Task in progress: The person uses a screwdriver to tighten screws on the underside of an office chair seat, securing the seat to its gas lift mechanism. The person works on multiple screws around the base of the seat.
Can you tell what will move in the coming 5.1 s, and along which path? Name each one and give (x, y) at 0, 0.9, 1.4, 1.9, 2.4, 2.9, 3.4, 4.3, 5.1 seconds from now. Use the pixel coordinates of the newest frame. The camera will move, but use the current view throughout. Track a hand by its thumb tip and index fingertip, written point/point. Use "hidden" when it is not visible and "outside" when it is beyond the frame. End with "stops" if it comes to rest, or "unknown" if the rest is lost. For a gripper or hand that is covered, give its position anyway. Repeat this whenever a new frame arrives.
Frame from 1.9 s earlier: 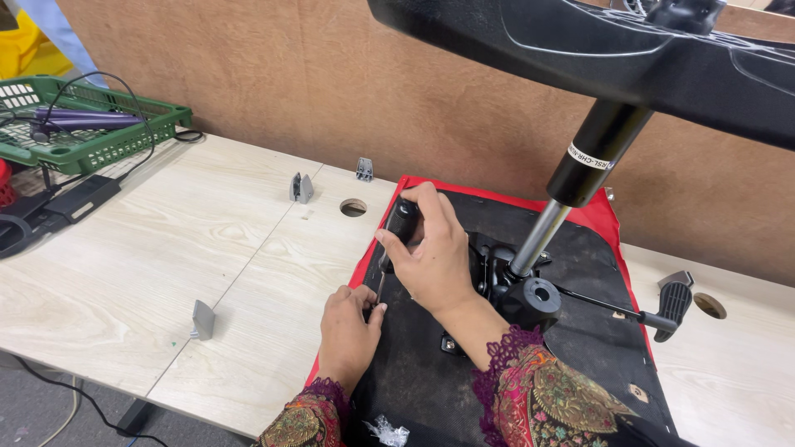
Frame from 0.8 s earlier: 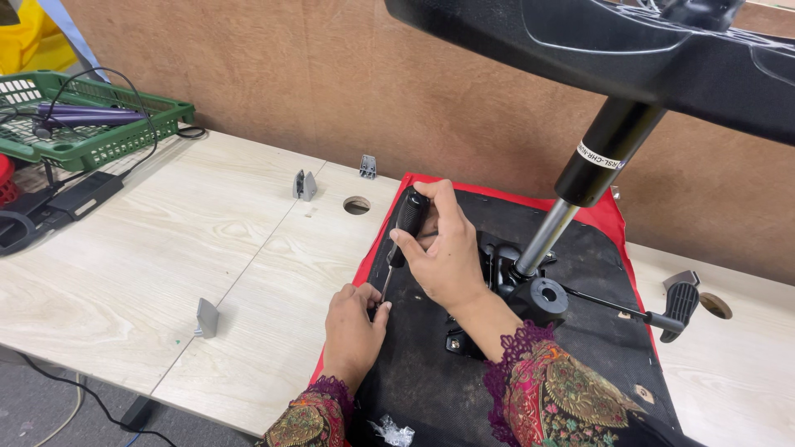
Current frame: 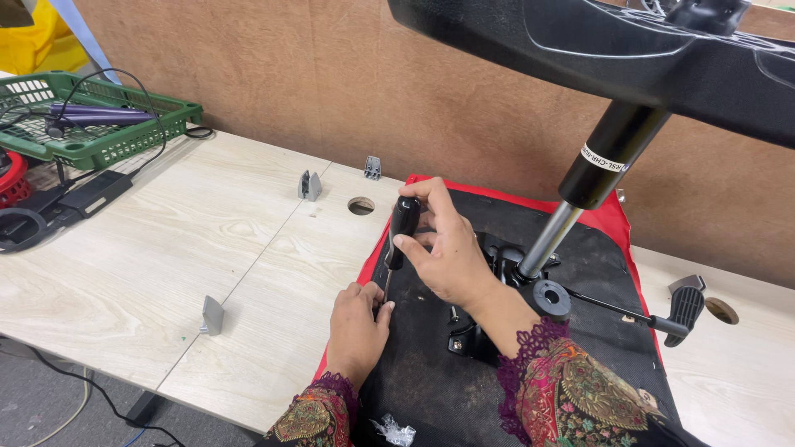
black-handled screwdriver: (401, 236) (403, 237) (429, 255) (533, 251) (499, 319) (460, 357) (470, 361) (472, 362) (481, 359)
left hand: (390, 304)/(380, 303) (390, 303)/(381, 303) (391, 304)/(380, 303) (391, 303)/(382, 301) (400, 303)/(392, 291) (428, 299)/(424, 292) (460, 319)/(465, 305) (468, 315)/(461, 309) (462, 298)/(463, 293)
right hand: (398, 239)/(404, 196) (403, 242)/(415, 197) (418, 254)/(443, 220) (542, 252)/(585, 251) (497, 334)/(532, 340) (458, 385)/(482, 368) (462, 374)/(482, 357) (464, 375)/(484, 355) (475, 379)/(492, 356)

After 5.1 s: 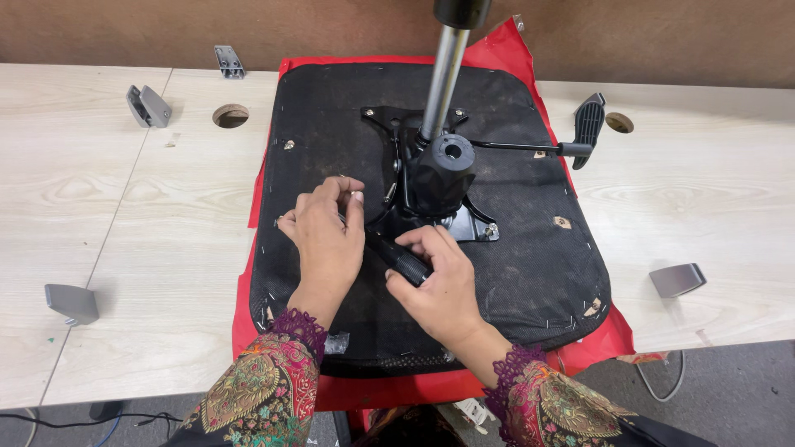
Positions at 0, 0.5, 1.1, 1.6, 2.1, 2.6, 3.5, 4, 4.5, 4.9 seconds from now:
black-handled screwdriver: (393, 253) (451, 215) (510, 181) (520, 201) (518, 199) (514, 196) (514, 199) (519, 200) (547, 193) (580, 186)
silver screw: (355, 195) (364, 195) (363, 198) hidden hidden hidden hidden (359, 198) (369, 186) (401, 152)
silver screw: (390, 192) (390, 192) (390, 192) (390, 192) (383, 186) (367, 175) (357, 205) stops
left hand: (359, 197)/(360, 191) (371, 203)/(367, 193) (373, 204)/(359, 199) (378, 194)/(367, 198) (379, 197)/(370, 198) (372, 187)/(365, 191) (343, 194)/(332, 198) (366, 205)/(349, 198) (370, 188)/(360, 186) (396, 164)/(388, 128)
right hand: (391, 274)/(403, 246) (447, 223)/(455, 199) (530, 169)/(527, 159) (546, 173)/(540, 164) (538, 172)/(533, 161) (533, 169)/(529, 161) (532, 167)/(527, 159) (530, 172)/(526, 161) (566, 159)/(564, 147) (607, 155)/(605, 141)

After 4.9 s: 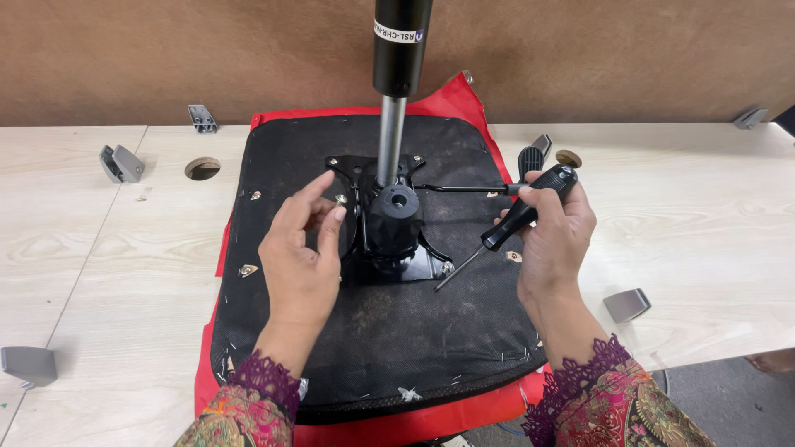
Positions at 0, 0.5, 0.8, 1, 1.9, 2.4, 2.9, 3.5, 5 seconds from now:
black-handled screwdriver: (513, 220) (571, 173) (584, 176) (589, 178) (576, 179) (566, 182) (566, 181) (551, 175) (551, 168)
silver screw: (340, 200) (488, 251) (491, 249) (493, 246) (492, 248) (488, 247) (491, 247) stops
left hand: (338, 210)/(328, 178) (490, 257)/(484, 245) (494, 248)/(490, 242) (498, 247)/(495, 241) (503, 253)/(491, 248) stops
right hand: (531, 191)/(530, 178) (579, 152)/(600, 128) (591, 156)/(609, 133) (595, 159)/(610, 138) (574, 165)/(588, 141) (560, 170)/(573, 143) (560, 171)/(571, 140) (538, 182)/(551, 135) (564, 148)/(544, 117)

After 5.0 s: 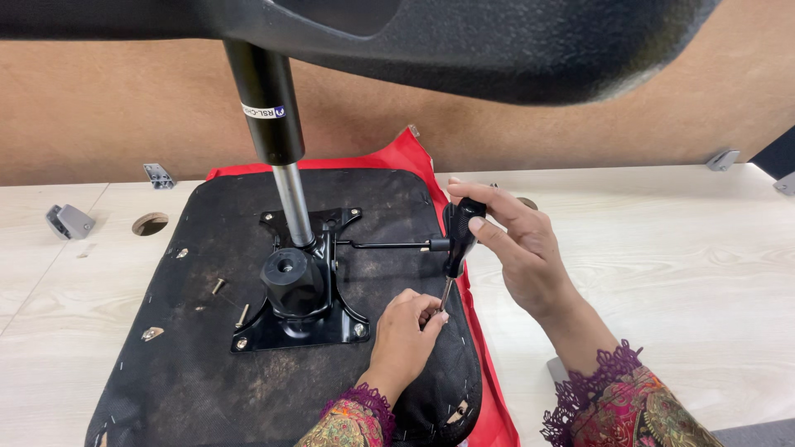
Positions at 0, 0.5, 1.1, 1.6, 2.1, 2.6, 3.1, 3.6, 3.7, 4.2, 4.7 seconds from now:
right hand: (471, 220)/(449, 189) (445, 231)/(463, 213) (451, 221)/(464, 208) (459, 223)/(468, 208) (460, 219)/(465, 199) (466, 217)/(463, 200) (475, 224)/(464, 205) (466, 226)/(465, 207) (479, 221)/(466, 205) (458, 229)/(458, 208) (442, 223)/(460, 207)

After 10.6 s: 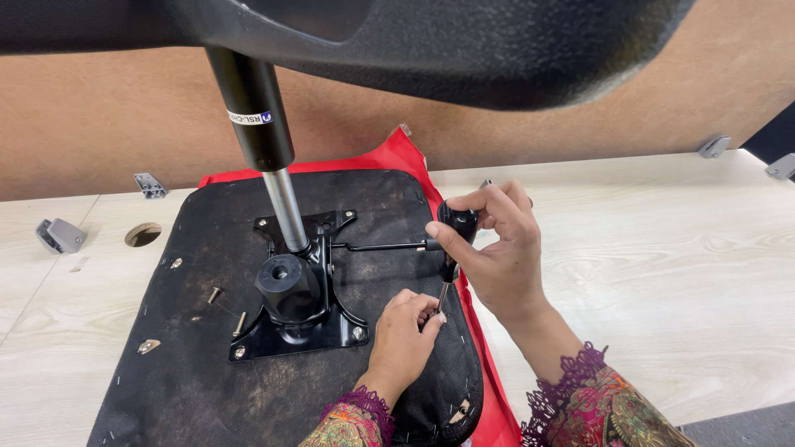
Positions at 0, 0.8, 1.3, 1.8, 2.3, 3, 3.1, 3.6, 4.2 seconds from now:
right hand: (432, 229)/(452, 210) (455, 226)/(454, 206) (438, 226)/(455, 209) (444, 224)/(454, 210) (459, 219)/(454, 203) (450, 226)/(447, 205) (443, 230)/(451, 208) (460, 228)/(451, 210) (464, 220)/(451, 200)

